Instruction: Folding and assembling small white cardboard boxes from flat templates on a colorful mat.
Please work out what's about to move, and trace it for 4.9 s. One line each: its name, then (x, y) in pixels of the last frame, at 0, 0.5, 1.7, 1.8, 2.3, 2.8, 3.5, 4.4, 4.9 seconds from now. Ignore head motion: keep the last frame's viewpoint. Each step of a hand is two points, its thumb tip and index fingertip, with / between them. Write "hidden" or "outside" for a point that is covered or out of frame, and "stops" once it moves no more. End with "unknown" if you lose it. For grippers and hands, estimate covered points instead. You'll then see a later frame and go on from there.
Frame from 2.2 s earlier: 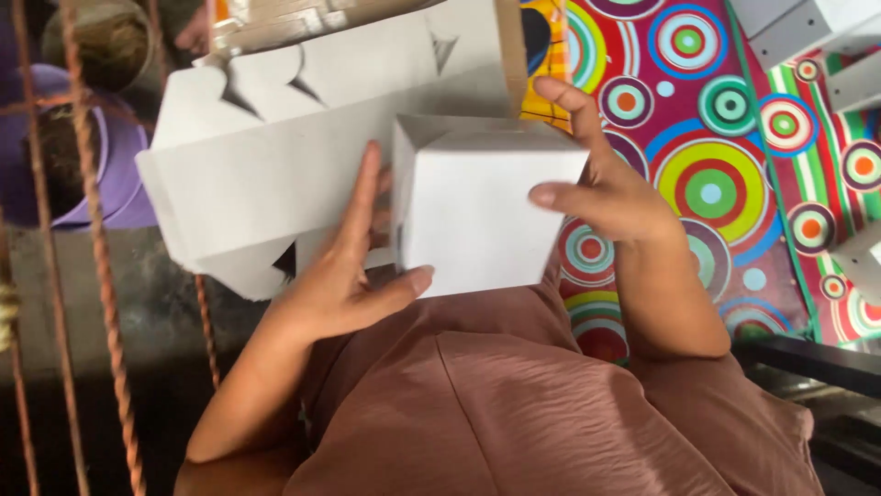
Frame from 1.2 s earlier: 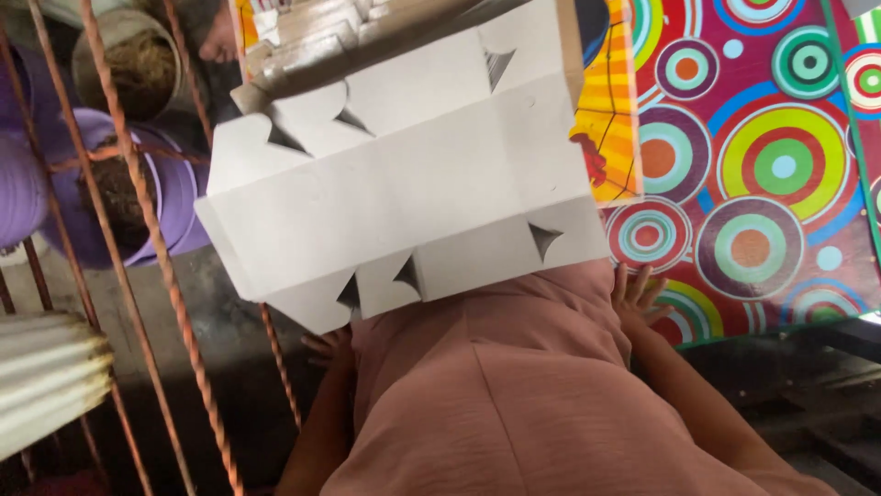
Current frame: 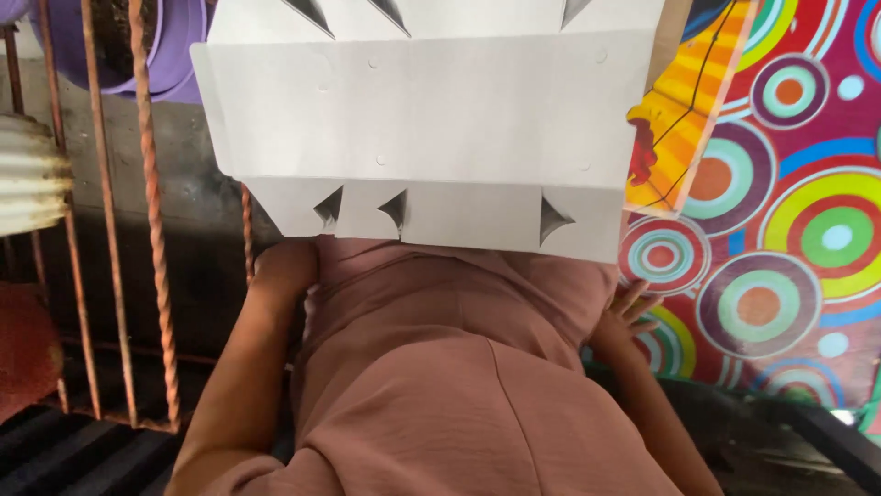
white cardboard box template: (427, 117) (427, 117) (428, 124) (428, 120) (422, 111) (415, 115) (445, 84) (465, 113) (493, 80)
left hand: (313, 271)/(312, 270) (487, 264)/(499, 214) (487, 240)/(489, 186) (489, 240)/(492, 183) (490, 245)/(491, 178) (483, 230)/(482, 185) (538, 154)/(511, 165) (439, 376)/(365, 413) (533, 225)/(563, 152)
right hand: (590, 302)/(612, 287) (631, 306)/(632, 260) (589, 258)/(601, 214) (584, 240)/(594, 212) (538, 225)/(539, 196) (537, 216)/(535, 187) (623, 180)/(637, 186) (735, 227)/(792, 234) (704, 226)/(763, 208)

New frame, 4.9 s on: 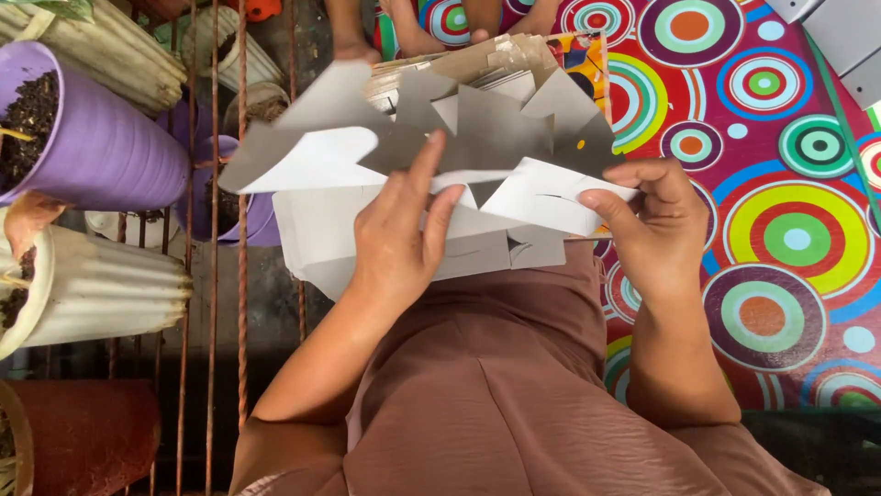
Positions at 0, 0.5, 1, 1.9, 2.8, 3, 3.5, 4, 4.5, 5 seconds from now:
white cardboard box template: (434, 145) (462, 141) (500, 176) (418, 203) (445, 203) (446, 204) (450, 199) (432, 200) (445, 194) (451, 188)
left hand: (455, 190)/(440, 138) (512, 216)/(515, 172) (431, 244)/(445, 224) (443, 293)/(431, 290) (414, 272)/(396, 293) (424, 272)/(410, 294) (373, 250)/(382, 256) (341, 261)/(339, 255) (420, 244)/(405, 222) (416, 237)/(421, 216)
right hand: (579, 193)/(606, 174) (553, 208)/(569, 207) (628, 235)/(658, 183) (472, 281)/(456, 260) (482, 228)/(494, 209) (466, 250)/(471, 237) (466, 281)/(474, 222) (454, 276)/(461, 219) (452, 273)/(458, 238) (462, 276)/(460, 230)

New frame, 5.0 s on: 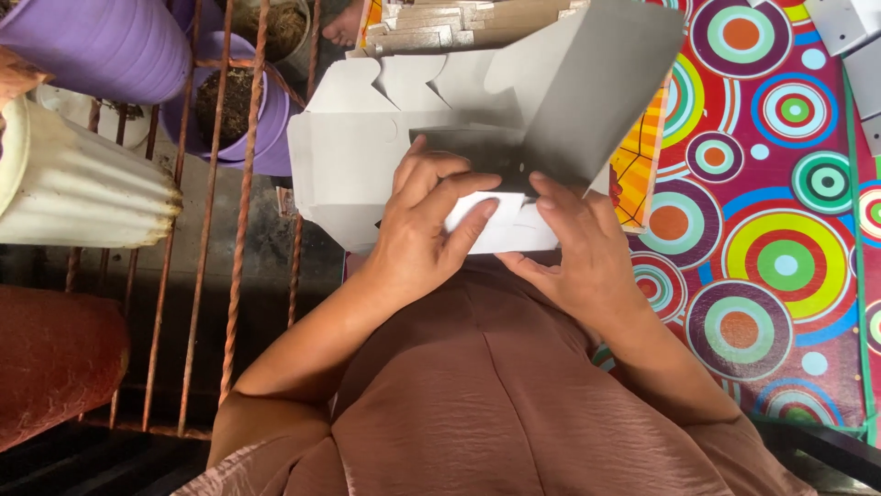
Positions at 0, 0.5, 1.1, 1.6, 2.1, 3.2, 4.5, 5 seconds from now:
white cardboard box template: (530, 152) (528, 152) (528, 137) (526, 147) (484, 171) (508, 204) (532, 180) (540, 187)
left hand: (488, 200)/(499, 177) (504, 206)/(512, 185) (411, 182)/(503, 156) (424, 179)/(491, 173) (442, 183)/(513, 181) (518, 290)/(455, 192) (480, 246)/(442, 162) (515, 277)/(474, 163)
right hand: (503, 249)/(528, 201) (500, 251)/(529, 215) (501, 252)/(542, 203) (591, 224)/(653, 162) (509, 245)/(547, 198) (571, 207)/(532, 211) (507, 243)/(600, 150) (508, 246)/(578, 172)

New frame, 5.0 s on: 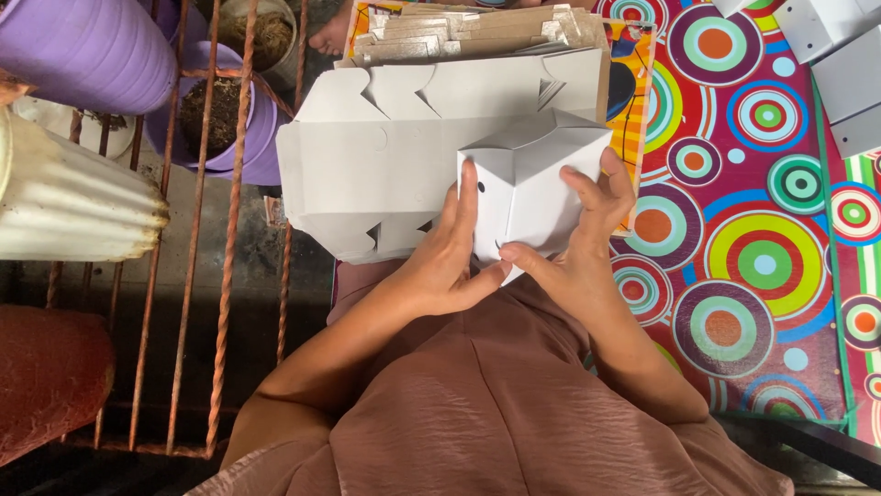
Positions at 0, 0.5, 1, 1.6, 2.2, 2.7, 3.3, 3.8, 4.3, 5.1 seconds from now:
white cardboard box template: (530, 190) (591, 273) hidden hidden hidden hidden hidden hidden hidden hidden
white cardboard box template: (420, 158) (420, 158) (420, 158) (443, 169) (450, 167) (464, 166) (455, 147) (452, 147) (466, 149) (479, 155)
left hand: (507, 279)/(465, 167) (486, 283)/(504, 212) (479, 255)/(482, 216) (472, 187)/(462, 208) (498, 201)/(482, 217) (431, 215)/(382, 162) (483, 209)/(476, 179) (504, 215)/(478, 180) (520, 238)/(516, 204) (456, 243)/(474, 202)
right hand: (500, 248)/(567, 175) (668, 257)/(659, 213) outside (601, 227)/(594, 219) (536, 212)/(543, 212) (606, 195)/(627, 189) (582, 202)/(591, 203) (575, 213)/(581, 213) (563, 220)/(571, 216) (502, 269)/(530, 213)

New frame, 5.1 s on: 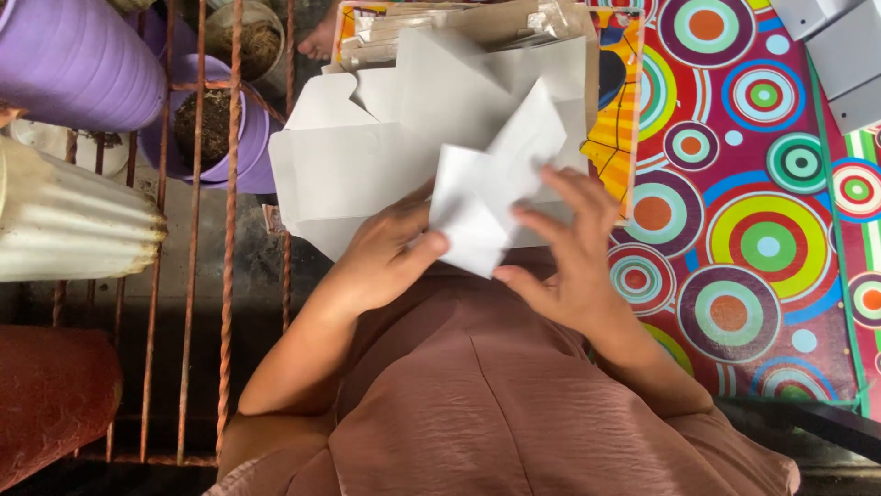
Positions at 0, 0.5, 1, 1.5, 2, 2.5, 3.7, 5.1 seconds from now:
white cardboard box template: (475, 152) (487, 151) (488, 161) (509, 160) (496, 161) (496, 163) (535, 132) outside
left hand: (451, 241)/(469, 199) (446, 227)/(446, 233) (469, 227)/(465, 239) (471, 218)/(468, 238) (443, 186)/(419, 230) (447, 205)/(436, 212) (426, 159)/(384, 108) outside
right hand: (500, 266)/(525, 208) (606, 167)/(631, 115) (679, 134)/(565, 104) (537, 180)/(560, 139) (506, 256)/(518, 171) (499, 250)/(513, 175) (520, 217)/(568, 156) (553, 18)/outside

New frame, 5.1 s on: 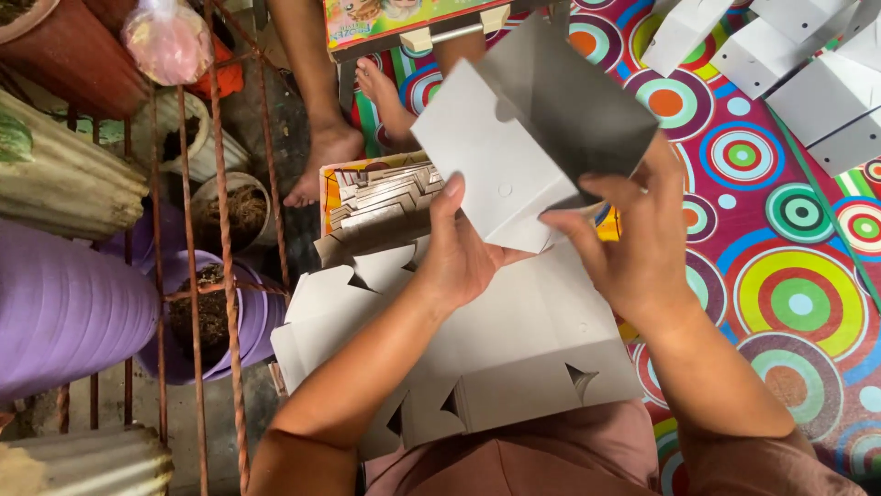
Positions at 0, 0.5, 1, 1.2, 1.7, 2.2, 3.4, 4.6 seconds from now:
white cardboard box template: (530, 138) (504, 203) (533, 201) (546, 211) (557, 223) (564, 244) (560, 255) (563, 260)
left hand: (457, 176)/(512, 156) (483, 248)/(466, 170) (539, 296)/(464, 182) (540, 301)/(468, 187) (544, 299)/(495, 203) (550, 297)/(499, 222) (557, 332)/(485, 202) (555, 334)/(497, 212)
right hand: (548, 214)/(590, 175) (607, 263)/(576, 225) (641, 182)/(586, 172) (691, 184)/(612, 190) (626, 231)/(599, 226) (613, 267)/(582, 237) (640, 243)/(611, 246) (624, 264)/(607, 266)

